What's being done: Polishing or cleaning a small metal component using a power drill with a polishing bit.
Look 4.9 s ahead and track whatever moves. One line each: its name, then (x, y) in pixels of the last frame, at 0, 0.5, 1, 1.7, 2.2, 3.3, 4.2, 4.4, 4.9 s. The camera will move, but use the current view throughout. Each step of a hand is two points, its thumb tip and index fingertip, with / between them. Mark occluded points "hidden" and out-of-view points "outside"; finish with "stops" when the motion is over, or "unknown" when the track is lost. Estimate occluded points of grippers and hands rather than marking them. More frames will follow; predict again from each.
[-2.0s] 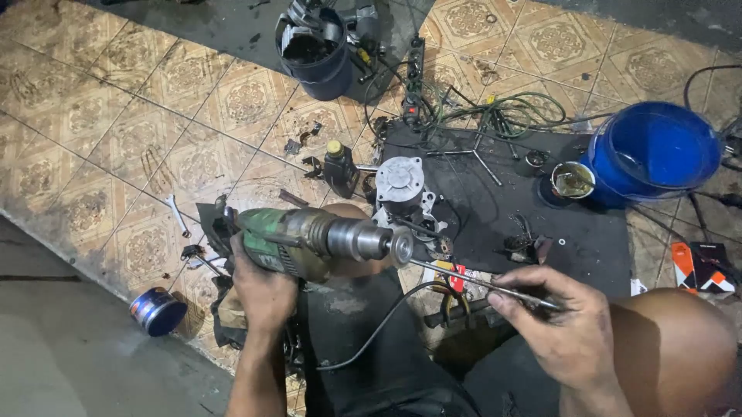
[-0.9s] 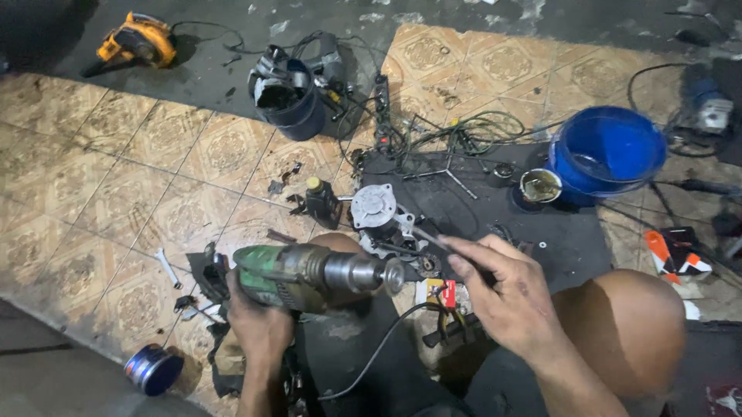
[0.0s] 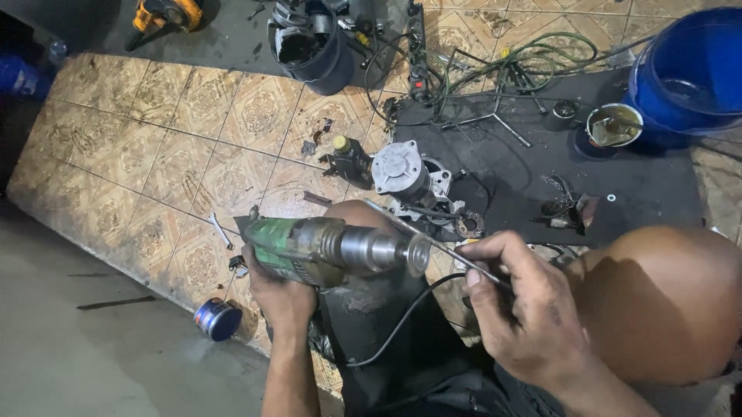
green power drill with wire wheel: (317, 246) (315, 245) (316, 246) (311, 245) (308, 245) (298, 248) (313, 249) (315, 249) (308, 248)
long thin metal bolt: (441, 246) (433, 252) (429, 248) (428, 251) (427, 252) (456, 233) (406, 246) (408, 245) (421, 250)
right hand: (475, 278)/(467, 259) (466, 277)/(457, 262) (466, 280)/(462, 269) (462, 280)/(455, 265) (461, 282)/(459, 265) (496, 268)/(492, 258) (445, 281)/(454, 282) (447, 281)/(453, 275) (453, 281)/(456, 275)

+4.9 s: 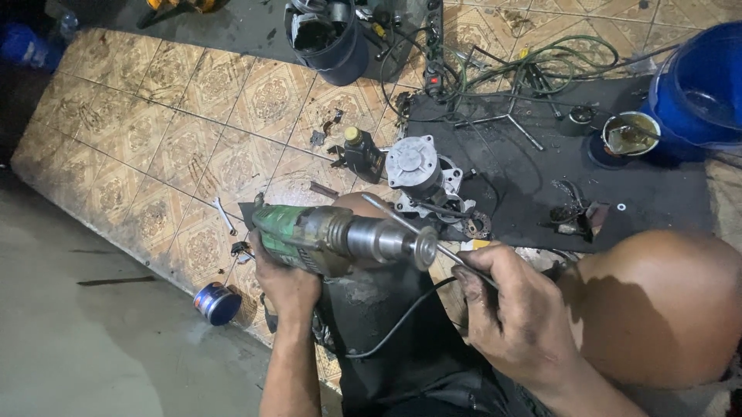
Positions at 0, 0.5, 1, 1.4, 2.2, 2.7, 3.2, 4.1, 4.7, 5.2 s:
long thin metal bolt: (437, 244) (438, 248) (436, 245) (425, 236) (424, 233) (428, 242) (428, 245) (420, 232) (428, 245) (432, 249)
right hand: (469, 277)/(471, 272) (475, 283)/(474, 272) (467, 276)/(473, 279) (464, 272)/(464, 279) (474, 260)/(458, 276) (478, 265)/(459, 278) (466, 278)/(460, 288) (458, 272)/(449, 265) (471, 281)/(464, 280) (479, 289)/(472, 282)

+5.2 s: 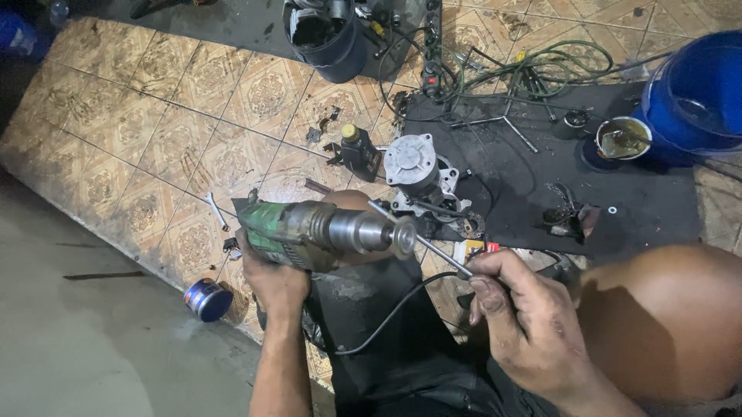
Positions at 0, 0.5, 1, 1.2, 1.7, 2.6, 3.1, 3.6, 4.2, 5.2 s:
green power drill with wire wheel: (306, 232) (313, 237) (300, 236) (305, 240) (319, 231) (322, 235) (317, 233) (312, 234) (313, 234) (306, 232)
long thin metal bolt: (431, 247) (451, 237) (438, 229) (431, 229) (438, 236) (430, 234) stops
left hand: (304, 236)/(266, 219) (311, 246)/(271, 217) (303, 271)/(277, 225) (292, 272)/(264, 224) (311, 253)/(279, 215) (310, 245)/(269, 212) stops
right hand: (478, 287)/(470, 280) (481, 271)/(476, 278) (477, 259)/(465, 263) (470, 258)/(461, 272) (467, 266)/(465, 274) (454, 260)/(442, 257) (451, 258)/(437, 258) (452, 263)/(451, 262) (457, 264)/(459, 252) (464, 270)/(459, 256)

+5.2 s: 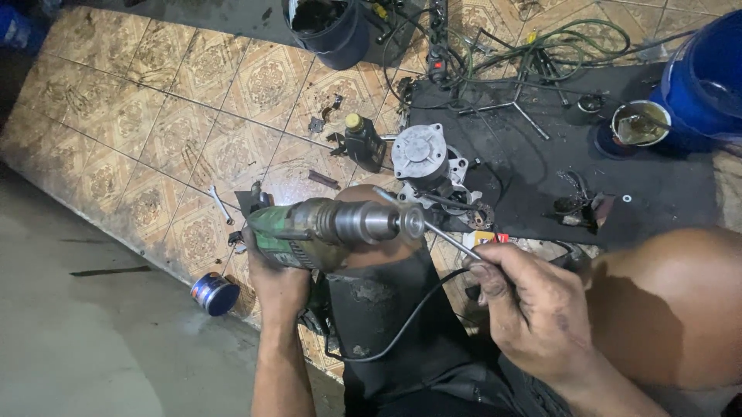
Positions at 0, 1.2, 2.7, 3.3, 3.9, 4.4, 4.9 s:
green power drill with wire wheel: (313, 229) (313, 230) (319, 223) (329, 235) stops
long thin metal bolt: (443, 234) (448, 239) (468, 218) (483, 214) (451, 233) (453, 237) (453, 239)
left hand: (317, 239)/(281, 212) (320, 242)/(281, 213) (316, 233)/(262, 202) (326, 264)/(271, 211) (335, 243)/(286, 202) (324, 236)/(280, 203) (320, 238)/(276, 208)
right hand: (481, 270)/(475, 254) (483, 271)/(469, 276) (516, 266)/(510, 308) (513, 253)/(516, 239) (492, 270)/(493, 254) (481, 264)/(481, 265) (493, 271)/(490, 253)

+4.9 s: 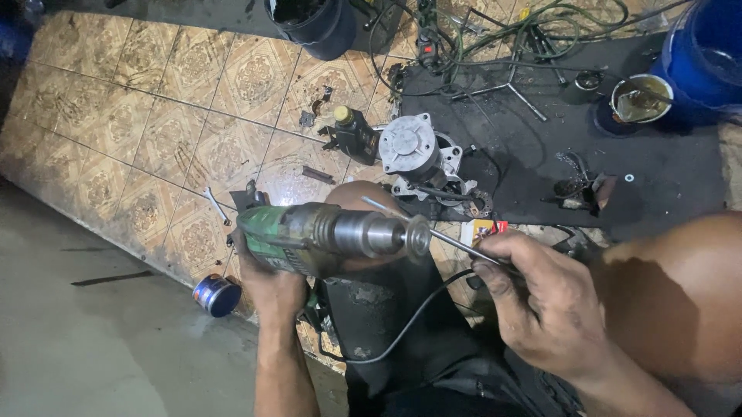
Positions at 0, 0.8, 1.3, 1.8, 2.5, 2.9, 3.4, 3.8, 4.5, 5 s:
long thin metal bolt: (443, 236) (491, 214) (458, 242) (455, 246) (457, 247) (452, 246) stops
right hand: (485, 269)/(482, 249) (520, 248)/(504, 242) (486, 263)/(486, 263) (486, 270)/(487, 253) (487, 274)/(489, 257) (489, 271)/(492, 257) (500, 265)/(491, 257) (498, 262)/(492, 262) (483, 274)/(489, 254) (483, 279)/(485, 257)

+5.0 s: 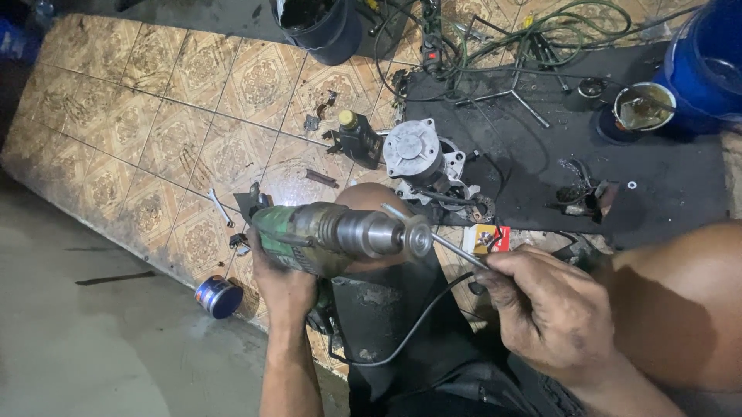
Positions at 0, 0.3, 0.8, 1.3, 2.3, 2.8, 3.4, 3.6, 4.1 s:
long thin metal bolt: (454, 248) (452, 249) (452, 249) (446, 244) (452, 249) (484, 239) (499, 257) (494, 253) (523, 265)
left hand: (318, 240)/(274, 214) (322, 240)/(277, 213) (321, 242)/(275, 214) (319, 241)/(273, 213) (324, 241)/(278, 213) (325, 247)/(275, 214) (329, 251)/(279, 220) (327, 254)/(272, 218) (321, 266)/(270, 216)
right hand: (488, 282)/(490, 260) (485, 279)/(485, 267) (479, 283)/(484, 269) (470, 272)/(482, 266) (483, 279)/(485, 274) (502, 265)/(507, 244) (507, 277)/(503, 252) (504, 273)/(504, 251) (521, 246)/(496, 259)

